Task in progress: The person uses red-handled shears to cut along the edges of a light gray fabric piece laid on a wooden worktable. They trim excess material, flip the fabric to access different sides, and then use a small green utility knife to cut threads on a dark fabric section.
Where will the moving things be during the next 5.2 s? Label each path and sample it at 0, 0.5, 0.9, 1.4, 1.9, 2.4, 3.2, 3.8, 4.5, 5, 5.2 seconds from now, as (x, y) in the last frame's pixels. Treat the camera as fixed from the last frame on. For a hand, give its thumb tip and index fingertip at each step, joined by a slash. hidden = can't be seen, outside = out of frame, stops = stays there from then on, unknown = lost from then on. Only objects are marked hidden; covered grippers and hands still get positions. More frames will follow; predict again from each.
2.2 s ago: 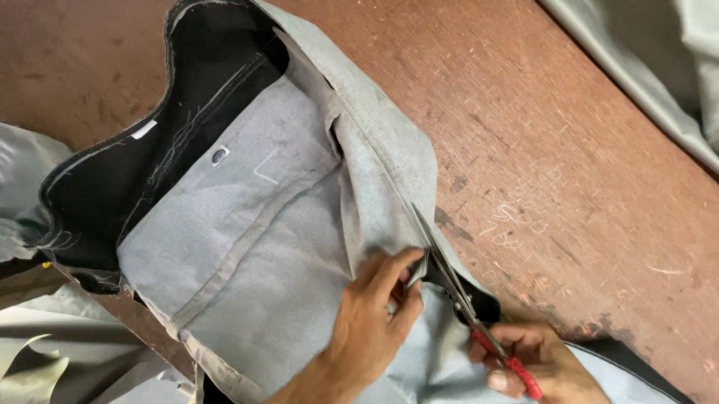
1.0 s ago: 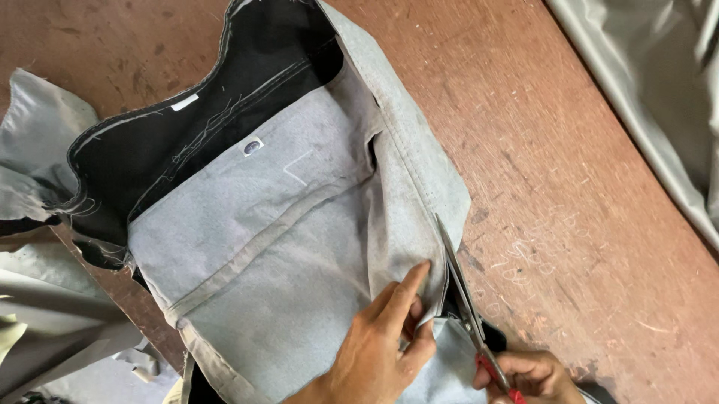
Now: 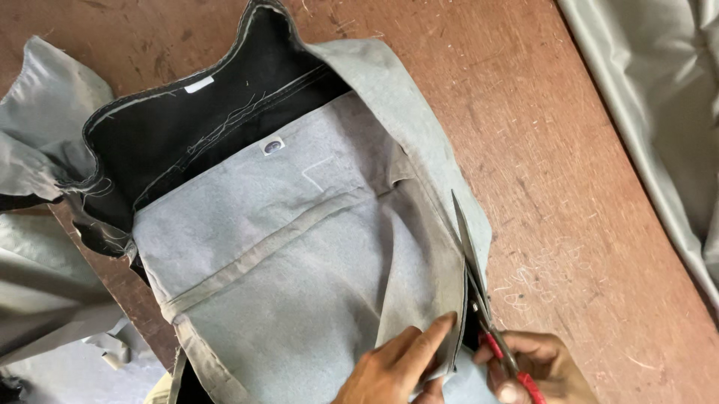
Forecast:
red-handled shears: (484, 312) (507, 298) (510, 291) (497, 243) (494, 236) (480, 216) (468, 198) (454, 197) (460, 192) (458, 187) (469, 191)
light gray and black fabric cover: (309, 247) (309, 248) (306, 263) (292, 262) (292, 264) (299, 268) (286, 275) (282, 279) (278, 281) stops
left hand: (434, 377)/(442, 312) (429, 378)/(437, 307) (454, 361)/(415, 280) (435, 235)/(424, 219) (434, 243)/(421, 232) (442, 252)/(429, 240) (422, 246)/(417, 238) (424, 255)/(420, 246) (413, 251)/(409, 245) (413, 245)/(406, 242) (414, 251)/(402, 246)
right hand: (501, 386)/(488, 363) (528, 373)/(518, 352) (531, 365)/(524, 343) (526, 314)/(519, 289) (520, 301)/(511, 280) (515, 284)/(504, 259) (495, 253)/(479, 229) (491, 259)/(473, 235) (491, 247)/(477, 228) (486, 240)/(477, 224) (496, 249)/(486, 234)

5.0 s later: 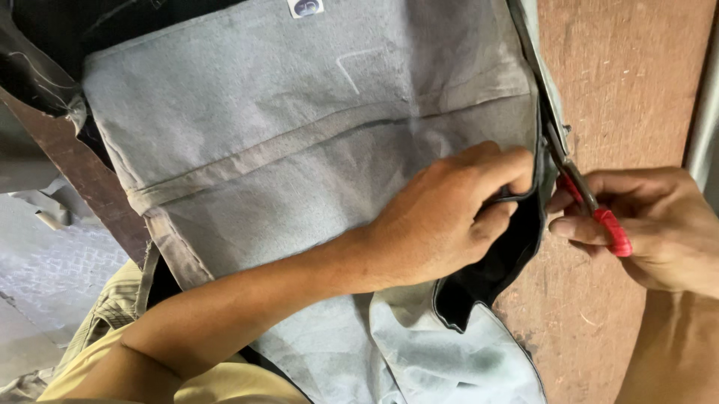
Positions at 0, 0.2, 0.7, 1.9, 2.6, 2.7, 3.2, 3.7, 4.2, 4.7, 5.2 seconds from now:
red-handled shears: (561, 155) (573, 164) (560, 368) outside outside outside outside outside outside outside outside
light gray and black fabric cover: (320, 191) (323, 194) (387, 237) (372, 332) (385, 373) (379, 372) outside outside outside outside outside
left hand: (513, 208)/(511, 203) (519, 218)/(510, 207) (326, 266)/(304, 249) (371, 71)/outside (373, 18)/outside outside (438, 66)/(459, 16) (454, 341)/(496, 326) outside outside outside
right hand: (566, 228)/(558, 206) (573, 243)/(563, 221) outside/(522, 401) outside outside unknown

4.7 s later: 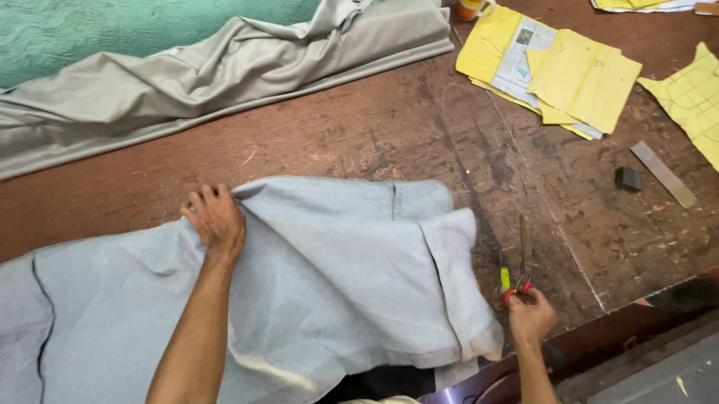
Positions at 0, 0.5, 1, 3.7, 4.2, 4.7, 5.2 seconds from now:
red-handled shears: (525, 269) (485, 253) (480, 255) hidden (449, 278) (471, 246) (436, 264)
light gray and black fabric cover: (247, 292) (239, 304) (230, 317) (207, 331) (193, 344) (187, 346) (146, 374)
left hand: (234, 204)/(224, 192) (338, 374)/(335, 342) (327, 344)/(324, 341) (314, 359)/(311, 358) outside/(314, 370) (178, 386)/(180, 363) (181, 342)/(176, 328)
right hand: (506, 290)/(522, 288) (466, 275)/(482, 271) (464, 275)/(480, 273) unknown

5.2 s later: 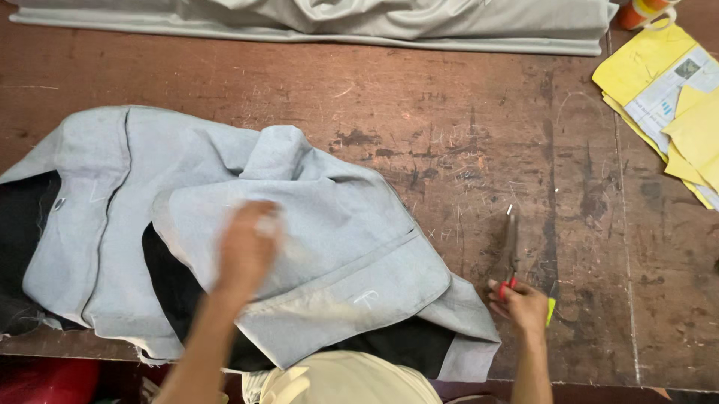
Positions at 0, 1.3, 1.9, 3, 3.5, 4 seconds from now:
light gray and black fabric cover: (236, 241) (253, 246) (247, 245) (231, 246) (238, 241) (237, 235)
left hand: (268, 229)/(268, 215) (369, 300)/(368, 284) (360, 303)/(364, 292) (399, 309)/(393, 308) (406, 299)/(407, 289) (404, 307)/(408, 286)
right hand: (497, 285)/(503, 285) (490, 297)/(508, 296) (494, 298)/(519, 297) (490, 302)/(500, 299) (487, 297)/(497, 295) (484, 302)/(494, 300)

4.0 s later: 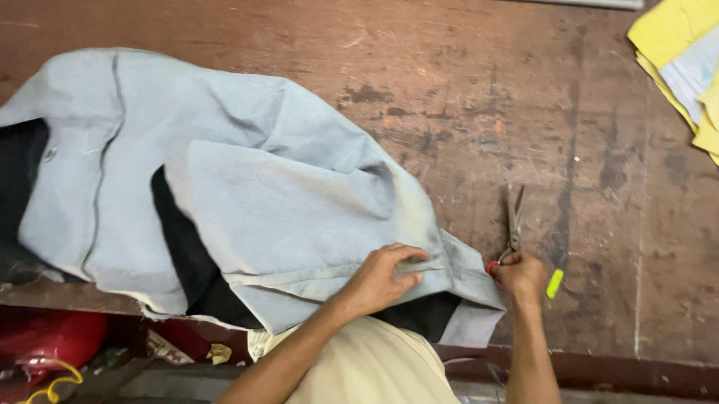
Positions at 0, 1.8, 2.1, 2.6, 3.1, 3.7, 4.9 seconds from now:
red-handled shears: (513, 239) hidden hidden (515, 269) (522, 254) (554, 264) (397, 250)
light gray and black fabric cover: (242, 196) (180, 271) (183, 221) (255, 204) (259, 203) (256, 206) (257, 227)
left hand: (418, 276)/(424, 254) (121, 110)/(97, 80) (290, 213)/(277, 189) (301, 221)/(264, 196) (351, 252)/(337, 253) (339, 262)/(340, 257) (333, 267)/(337, 264)

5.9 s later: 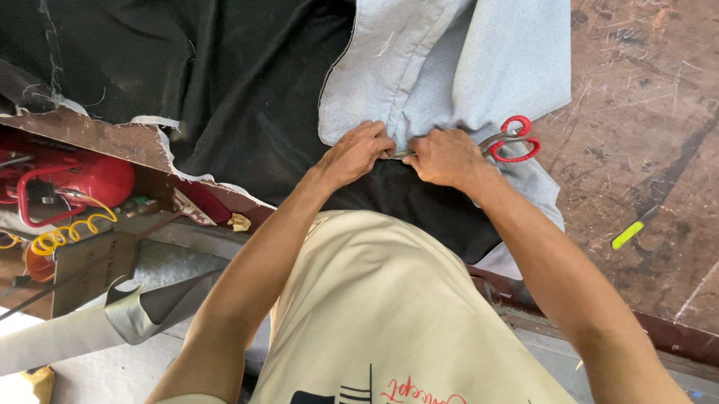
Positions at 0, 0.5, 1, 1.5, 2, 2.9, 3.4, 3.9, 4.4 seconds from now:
red-handled shears: (472, 147) (473, 156) (473, 161) (473, 161) (485, 178) (516, 214) (472, 172) (471, 167) (472, 180)
left hand: (383, 152)/(388, 154) (383, 151)/(387, 152) (383, 153)/(386, 153) (382, 152)/(385, 152) (396, 153)/(392, 149) (385, 155)/(380, 150) (385, 159)/(376, 155) (383, 159)/(370, 156) (384, 158)/(378, 153)
right hand: (405, 162)/(421, 155) (403, 162)/(421, 156) (402, 165)/(419, 157) (401, 164)/(422, 157) (420, 158)/(435, 159) (434, 201)/(450, 199) (404, 166)/(416, 160) (399, 168)/(416, 166) (403, 170)/(421, 167)

